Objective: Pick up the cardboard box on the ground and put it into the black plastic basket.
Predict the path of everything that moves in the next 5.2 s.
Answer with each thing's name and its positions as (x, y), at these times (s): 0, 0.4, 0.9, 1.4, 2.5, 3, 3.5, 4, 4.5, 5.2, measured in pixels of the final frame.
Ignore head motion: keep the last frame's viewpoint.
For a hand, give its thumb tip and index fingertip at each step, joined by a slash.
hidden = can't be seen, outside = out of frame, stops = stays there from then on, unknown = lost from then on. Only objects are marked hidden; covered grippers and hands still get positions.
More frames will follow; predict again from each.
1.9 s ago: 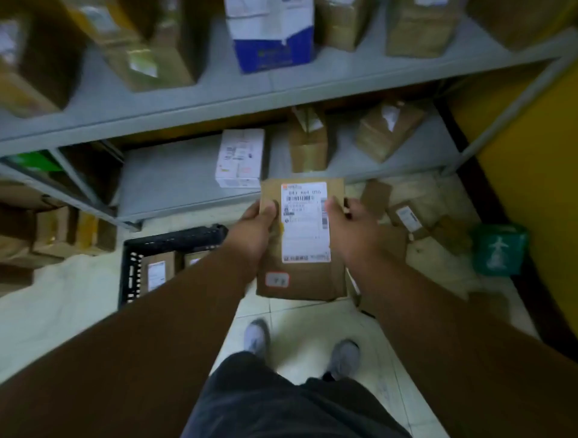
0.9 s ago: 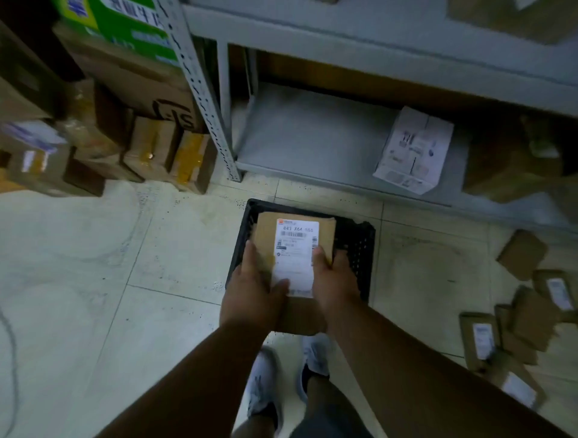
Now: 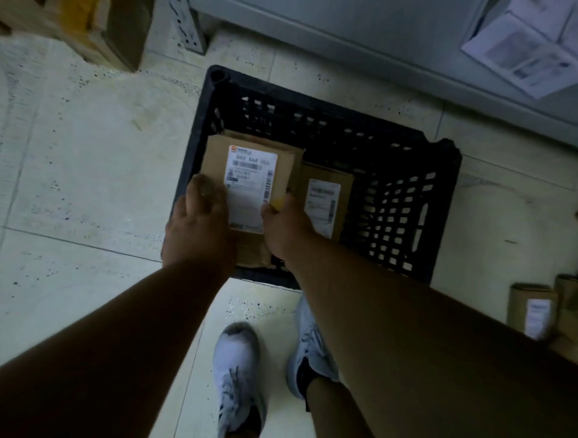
cardboard box with yellow tape: (248, 197) (242, 194) (241, 194) (232, 191) (381, 208) (375, 215) (387, 227) (399, 236) stops
left hand: (232, 240)/(219, 183) (246, 236)/(232, 180) (250, 232)/(239, 187) (273, 225)/(239, 182) (361, 236)/(362, 224) (349, 230)/(354, 222) (345, 254)/(350, 216) unknown
right hand: (265, 201)/(275, 193) (263, 211)/(271, 195) (249, 204)/(269, 196) (280, 174)/(262, 192) unknown

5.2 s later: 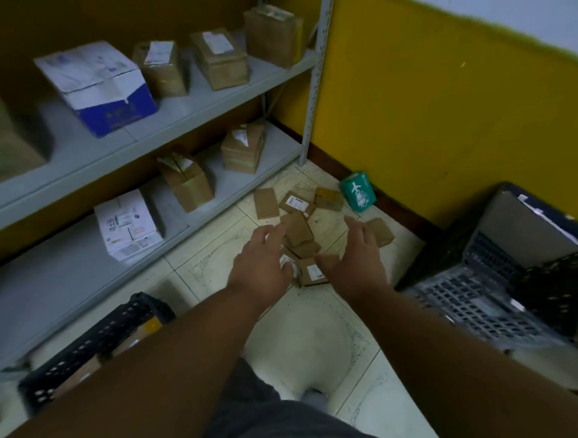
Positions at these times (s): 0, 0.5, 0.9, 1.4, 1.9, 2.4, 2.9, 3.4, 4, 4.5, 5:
flat cardboard box with red-stamped label: (297, 229) (297, 229) (297, 229) (296, 226) (290, 224) (270, 226) (215, 269) (127, 352) (127, 354) (129, 360) (139, 355)
left hand: (290, 262)/(285, 220) (289, 187)/(287, 167) (291, 228)/(288, 219) (296, 236)/(292, 235) (285, 222)/(280, 218) (255, 195)/(259, 209) (197, 263)/(205, 267) (99, 361)/(103, 368) (119, 368)/(111, 362) (122, 375)/(112, 369) (143, 375)/(137, 366)
right hand: (316, 255)/(347, 215) (293, 188)/(318, 172) (293, 230)/(306, 225) (304, 233)/(315, 233) (305, 212)/(302, 217) (279, 207)/(281, 205) (222, 247)/(224, 246) (132, 333)/(137, 330) (126, 354)/(124, 350) (135, 372)/(134, 358) (140, 372)/(135, 365)

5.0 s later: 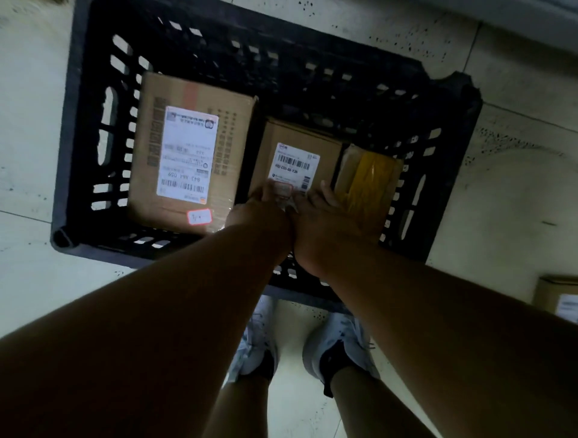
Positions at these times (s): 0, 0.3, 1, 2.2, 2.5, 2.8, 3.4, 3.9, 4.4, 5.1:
flat cardboard box with red-stamped label: (294, 179) (289, 180) (282, 175) (282, 175) (282, 175) (282, 175) (282, 175) (282, 175) hidden hidden
flat cardboard box with white label: outside outside outside outside outside outside outside outside (300, 219) (289, 180)
left hand: (277, 228)/(277, 192) (273, 232)/(267, 205) unknown

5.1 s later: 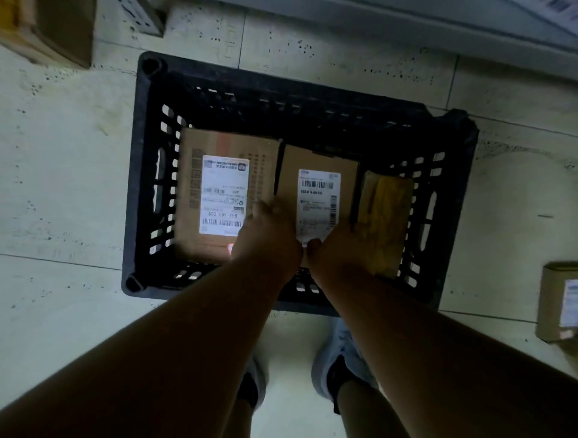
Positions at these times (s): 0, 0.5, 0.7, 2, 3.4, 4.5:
flat cardboard box with white label: (316, 208) (316, 213) (316, 216) (314, 223) hidden hidden
left hand: (290, 234)/(277, 208) (314, 234)/(318, 204) (302, 224)/(308, 197) (298, 234)/(314, 195) unknown
right hand: (313, 238)/(340, 219) (314, 154)/(320, 140) (290, 148)/(311, 161) (317, 183)/(323, 160) outside outside

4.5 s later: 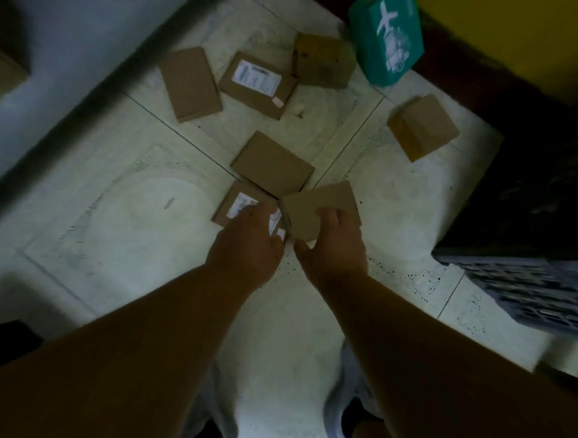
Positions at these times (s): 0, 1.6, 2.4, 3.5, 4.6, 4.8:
flat cardboard box with white label: (321, 210) (308, 185) hidden hidden hidden outside
left hand: (285, 229)/(278, 215) (278, 142)/(283, 161) unknown
right hand: (295, 237)/(320, 209) (312, 177)/(330, 168) unknown

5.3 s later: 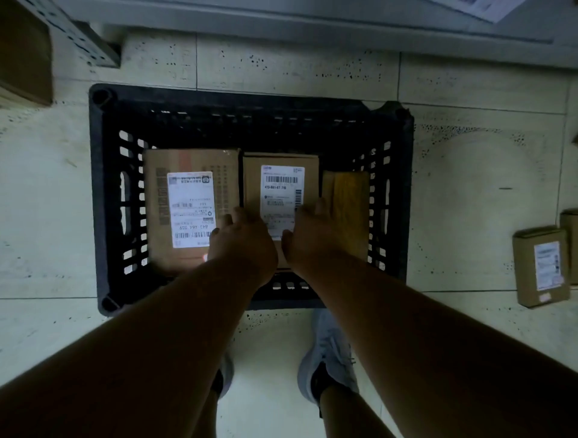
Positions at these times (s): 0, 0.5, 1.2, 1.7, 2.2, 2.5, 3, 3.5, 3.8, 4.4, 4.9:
flat brown cardboard box: (571, 246) (571, 246) (571, 246) (571, 246) (571, 246) (571, 246) (571, 246) (571, 246) (575, 247) (571, 249) outside
left hand: (258, 247)/(256, 226) (255, 263)/(258, 235) unknown
right hand: (285, 232)/(299, 212) (291, 262)/(293, 228) unknown

